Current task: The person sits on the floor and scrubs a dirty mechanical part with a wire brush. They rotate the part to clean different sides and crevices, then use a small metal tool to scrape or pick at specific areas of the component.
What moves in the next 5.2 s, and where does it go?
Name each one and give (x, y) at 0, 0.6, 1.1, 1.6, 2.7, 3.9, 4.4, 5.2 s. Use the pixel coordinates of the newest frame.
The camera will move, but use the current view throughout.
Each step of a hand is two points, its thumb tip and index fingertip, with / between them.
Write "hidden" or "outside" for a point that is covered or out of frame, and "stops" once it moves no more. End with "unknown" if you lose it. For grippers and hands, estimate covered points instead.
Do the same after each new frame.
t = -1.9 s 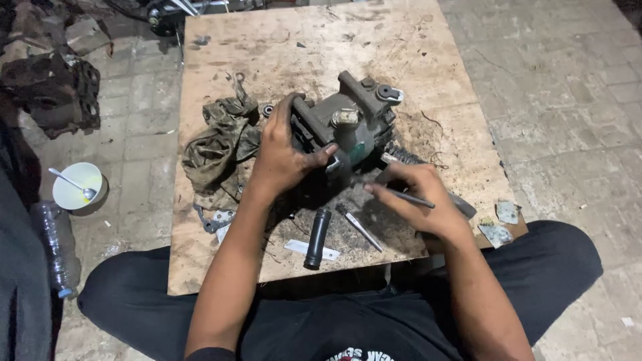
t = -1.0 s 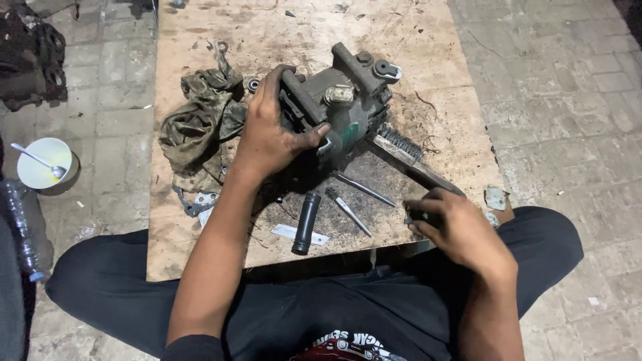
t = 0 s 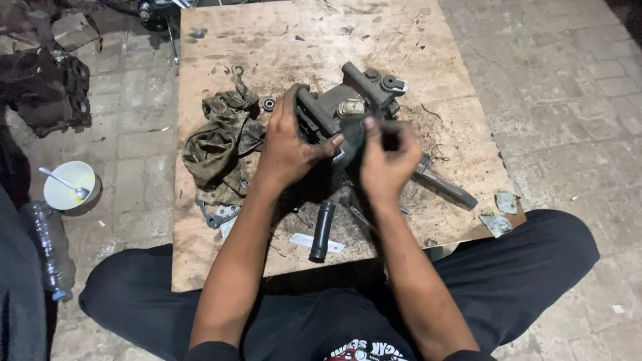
worn gray sandpaper scrap: (369, 131) (358, 134) (365, 134) (368, 131) (401, 137) (351, 177) (366, 174) (374, 177)
left hand: (342, 144)/(304, 93) (345, 147)/(304, 92) (348, 145)/(306, 93) (347, 144)/(304, 91) (342, 149)/(303, 93) (340, 149)/(300, 88) (332, 155)/(299, 85) (338, 153)/(302, 88)
right hand: (369, 119)/(371, 126) (348, 130)/(351, 138) (357, 126)/(357, 132) (367, 129)/(363, 131) (396, 131)/(403, 123) (349, 178)/(348, 142) (362, 175)/(362, 140) (370, 183)/(363, 143)

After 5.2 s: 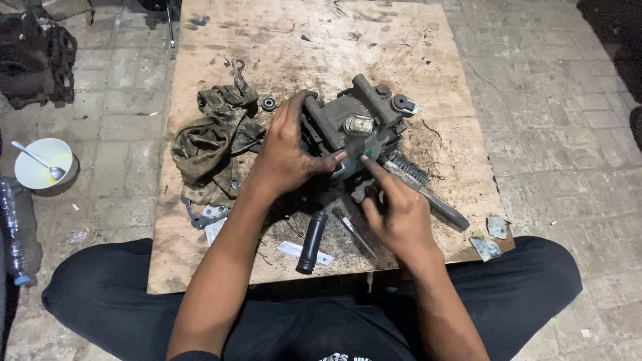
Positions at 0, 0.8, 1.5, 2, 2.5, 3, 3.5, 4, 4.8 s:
worn gray sandpaper scrap: (372, 193) (388, 197) (355, 200) stops
pale gray sandpaper scrap: (485, 249) (485, 249) (479, 240) (471, 245) (469, 252) (413, 216) (403, 174) (361, 157) (381, 142)
left hand: (344, 168)/(311, 96) (344, 161)/(310, 99) (340, 155)/(311, 100) (347, 161)/(304, 93) (351, 162)/(306, 86) (345, 161)/(311, 101) (344, 167)/(312, 98) (348, 163)/(314, 97) (355, 155)/(315, 98)
right hand: (370, 200)/(367, 158) (399, 199)/(410, 199) (489, 233)/(487, 221) (491, 244)/(486, 229) (463, 262)/(462, 247) (421, 222)/(422, 219) (385, 183)/(401, 172) (357, 144)/(363, 145) (383, 130)/(385, 134)

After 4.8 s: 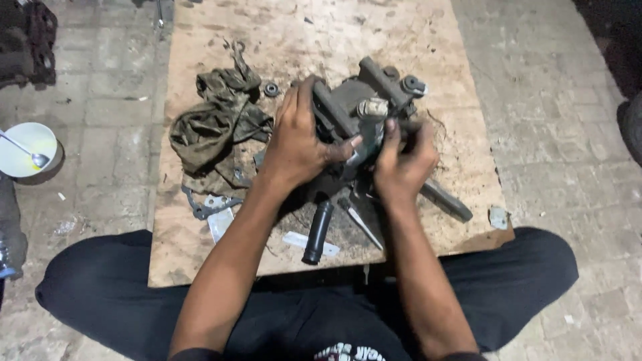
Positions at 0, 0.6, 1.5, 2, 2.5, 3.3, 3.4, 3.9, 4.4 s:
pale gray sandpaper scrap: (391, 133) (378, 138) (385, 139) (379, 141) (373, 142) (382, 143) (406, 134) (378, 183) (377, 189)
left hand: (363, 146)/(322, 86) (362, 149)/(323, 89) (361, 150)/(318, 88) (362, 151)/(318, 87) (361, 153)/(317, 86) (364, 157)/(321, 91) (363, 153)/(321, 93) (362, 158)/(320, 90) (347, 169)/(318, 86)
right hand: (392, 121)/(393, 125) (373, 133)/(369, 139) (371, 131)/(373, 135) (363, 139)/(368, 143) (359, 141)/(362, 143) (367, 140)/(373, 145) (397, 124)/(403, 130) (375, 180)/(368, 149) (377, 180)/(369, 153)

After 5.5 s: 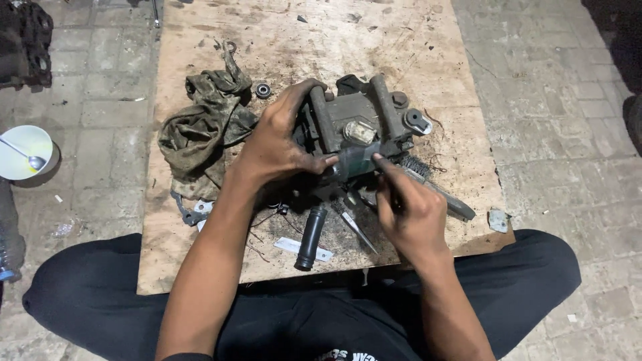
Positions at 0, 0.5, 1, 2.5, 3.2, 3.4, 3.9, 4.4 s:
dirty gray compressor housing: (353, 131) (356, 132) (356, 131) (353, 123) (350, 124) (350, 125) (350, 121) (346, 118)
wooden-handled wire brush: (431, 189) (431, 189) (431, 189) (435, 173) (416, 159) (410, 158) (399, 171) (379, 202)
pale gray sandpaper scrap: (391, 195) (376, 201) (392, 193) (372, 221) (372, 221) (372, 221) (372, 221) hidden
left hand: (323, 179)/(316, 85) (328, 179)/(322, 82) (331, 178)/(321, 84) (340, 160)/(306, 87) (351, 156)/(309, 92) (352, 156)/(309, 92) (359, 164)/(311, 92) (367, 155)/(337, 101)
right hand: (384, 179)/(378, 157) (374, 185)/(363, 169) (393, 174)/(384, 153) (461, 199)/(461, 178) (440, 185)/(423, 169) (420, 188)/(412, 165) (407, 178)/(410, 141) (379, 205)/(382, 174)

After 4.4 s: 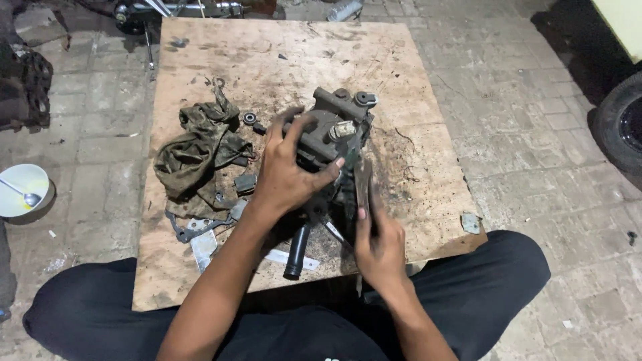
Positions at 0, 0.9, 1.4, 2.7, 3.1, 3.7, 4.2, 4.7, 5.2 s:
wooden-handled wire brush: (363, 211) (370, 197) (367, 209) (370, 195) (370, 186) (368, 211) (364, 193) (383, 215) (396, 212)
left hand: (347, 167)/(320, 123) (341, 170)/(320, 140) (338, 170)/(321, 140) (346, 168)/(322, 140) (350, 171)/(320, 136) (346, 170)/(319, 142) (352, 171)/(320, 140) (353, 170)/(321, 135) (344, 163)/(327, 138)
right hand: (362, 213)/(364, 185) (366, 204)/(374, 172) (365, 214)/(370, 183) (360, 199)/(368, 167) (365, 185)/(372, 160) (361, 211)/(368, 183) (360, 200)/(371, 163) (376, 220)/(380, 186) (399, 206)/(399, 176)

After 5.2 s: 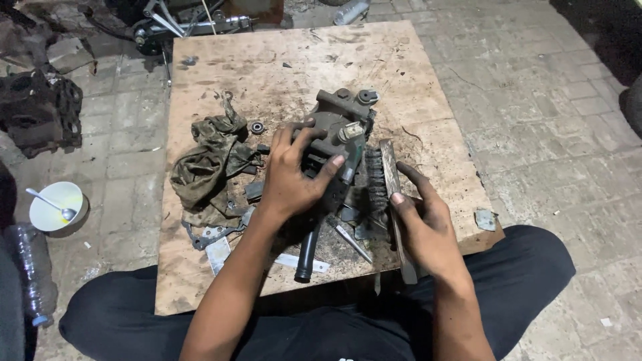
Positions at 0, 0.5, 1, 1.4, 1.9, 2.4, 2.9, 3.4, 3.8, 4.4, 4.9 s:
wooden-handled wire brush: (396, 207) (364, 191) (364, 191) (363, 213) (361, 214) (363, 217) (366, 213) (369, 192) (374, 249) (372, 186) (362, 205)
right hand: (400, 201)/(399, 171) (364, 179)/(372, 156) (360, 180)/(366, 159) (357, 205)/(355, 184) (355, 208)/(355, 184) (361, 206)/(365, 183) (358, 200)/(360, 181) (363, 182)/(365, 167) (369, 245)/(365, 222) (371, 178)/(379, 155) (360, 197)/(357, 172)

